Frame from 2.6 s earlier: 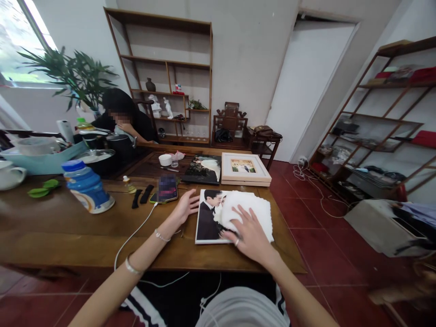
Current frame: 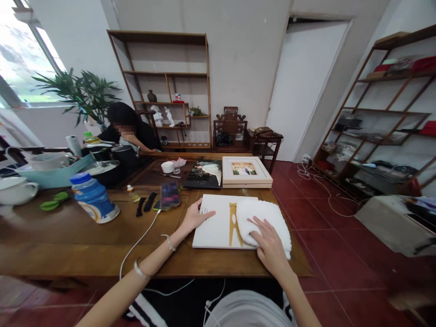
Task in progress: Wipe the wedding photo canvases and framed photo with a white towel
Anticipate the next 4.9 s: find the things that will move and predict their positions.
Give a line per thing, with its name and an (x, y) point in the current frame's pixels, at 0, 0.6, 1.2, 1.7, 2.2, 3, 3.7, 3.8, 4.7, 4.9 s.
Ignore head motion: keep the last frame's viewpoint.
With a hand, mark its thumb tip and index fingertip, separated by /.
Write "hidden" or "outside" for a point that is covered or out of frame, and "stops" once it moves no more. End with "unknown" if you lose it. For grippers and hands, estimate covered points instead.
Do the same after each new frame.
white towel: (263, 226) (262, 219) (260, 218) (257, 201) (263, 227) (266, 232) (262, 220) (263, 227) (246, 234) (243, 207)
left hand: (214, 214)/(210, 202) (217, 215)/(215, 206) (220, 215)/(220, 202) stops
right hand: (265, 245)/(248, 237) (267, 240)/(249, 233) (265, 238)/(250, 235) (257, 217)/(248, 213) (270, 245)/(259, 247) (270, 249)/(262, 251) (259, 235)/(250, 235) (263, 245)/(252, 246) (247, 259)/(238, 258) (240, 222)/(232, 220)

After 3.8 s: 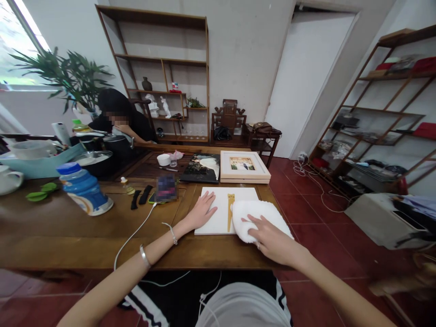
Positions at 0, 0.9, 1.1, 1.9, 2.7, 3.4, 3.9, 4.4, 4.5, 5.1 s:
white towel: (260, 222) (243, 229) (240, 202) (233, 211) (233, 219) (215, 191) (259, 194) (264, 223) (262, 213) (264, 223)
left hand: (217, 208)/(217, 197) (214, 205)/(216, 196) (213, 205)/(216, 196) (212, 205)/(216, 196) (209, 196)/(213, 192) (216, 209)/(219, 202) stops
right hand: (259, 239)/(248, 239) (243, 253)/(234, 252) (237, 216)/(229, 215) (234, 226)/(226, 224) (234, 238)/(228, 235) (205, 191)/(209, 194) (252, 196)/(250, 198) (261, 234)/(259, 235) (257, 220)/(254, 220) (267, 242)/(260, 245)

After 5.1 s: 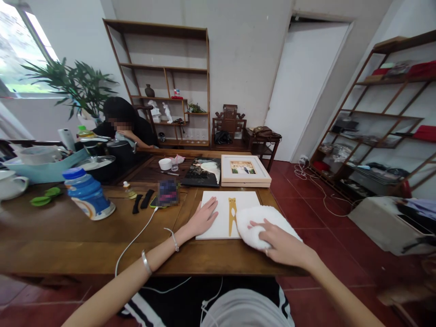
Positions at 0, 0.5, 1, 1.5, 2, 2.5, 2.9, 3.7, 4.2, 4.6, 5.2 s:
white towel: (266, 227) (255, 199) (263, 226) (254, 200) (262, 221) (258, 207) (259, 220) (245, 221) (241, 217) (240, 223) (226, 227)
right hand: (269, 247)/(261, 249) (253, 216)/(243, 211) (274, 249)/(259, 251) (259, 218)/(247, 217) (272, 242)/(257, 242) (262, 225)/(249, 222) (266, 239)/(251, 237) (249, 240)/(234, 239) (236, 232)/(225, 227) (239, 241)/(226, 238) (230, 248)/(219, 250)

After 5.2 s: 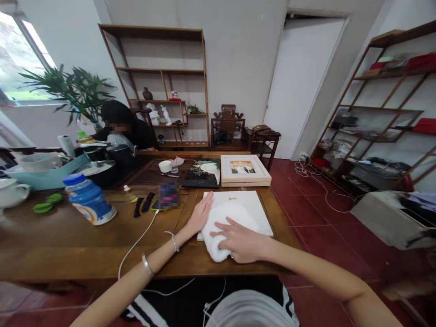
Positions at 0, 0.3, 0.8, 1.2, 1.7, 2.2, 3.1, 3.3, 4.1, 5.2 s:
white towel: (228, 227) (244, 203) (219, 193) (257, 194) (267, 229) (256, 197) (257, 197) (263, 217) (246, 219) (242, 222)
left hand: (211, 201)/(214, 194) (217, 214)/(221, 205) (218, 214)/(224, 210) (218, 213)/(222, 206) (219, 215)/(221, 204) unknown
right hand: (232, 249)/(221, 250) (243, 215)/(235, 214) (215, 201)/(209, 199) (254, 201)/(245, 200) (278, 248)/(263, 251) (256, 211)/(246, 208) (256, 211)/(246, 209) (267, 235)/(254, 235) (243, 243)/(235, 238) (241, 242)/(230, 238)

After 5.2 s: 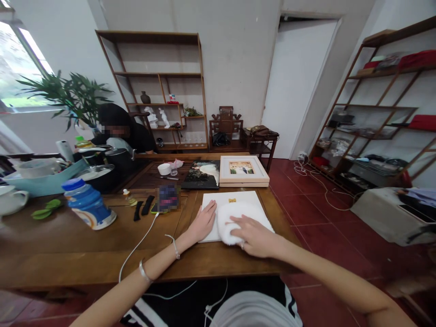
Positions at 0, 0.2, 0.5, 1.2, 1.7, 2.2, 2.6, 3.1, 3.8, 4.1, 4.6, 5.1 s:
white towel: (243, 223) (240, 199) (226, 207) (233, 195) (235, 196) (262, 218) (259, 209) (260, 213) (261, 213) (266, 224) (256, 199) (264, 218)
left hand: (215, 214)/(219, 204) (214, 211)/(218, 204) (208, 201)/(212, 194) (215, 214)/(221, 208) stops
right hand: (242, 242)/(231, 238) (236, 214)/(228, 210) (220, 224)/(213, 222) (221, 201)/(221, 201) (221, 194)/(223, 196) (260, 235)/(254, 235) (255, 225)/(253, 219) (265, 227)/(256, 230) (266, 232)/(251, 232) (276, 245)/(259, 246) (259, 213)/(247, 210) (273, 236)/(257, 237)

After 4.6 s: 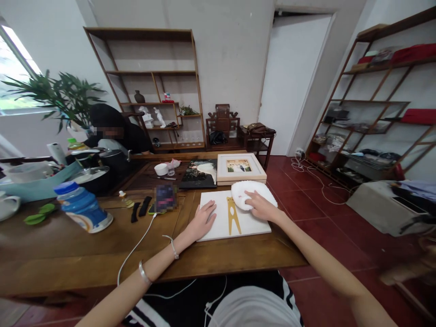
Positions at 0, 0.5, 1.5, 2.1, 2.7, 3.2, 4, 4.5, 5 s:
white towel: (253, 196) (261, 215) (244, 204) (241, 230) (235, 205) (235, 211) (236, 211) (221, 219) (236, 197)
left hand: (215, 214)/(219, 207) (216, 215)/(219, 207) (215, 215)/(219, 207) (212, 213)/(219, 206) (213, 213)/(220, 206) (213, 213)/(219, 205) (213, 210)/(218, 204) (203, 198)/(207, 192) (214, 212)/(218, 203)
right hand: (257, 210)/(245, 208) (270, 232)/(256, 234) (248, 220)/(234, 219) (243, 250)/(228, 250) (235, 223)/(224, 220) (239, 226)/(227, 225) (243, 229)/(231, 227) (223, 238)/(215, 240) (243, 203)/(239, 207)

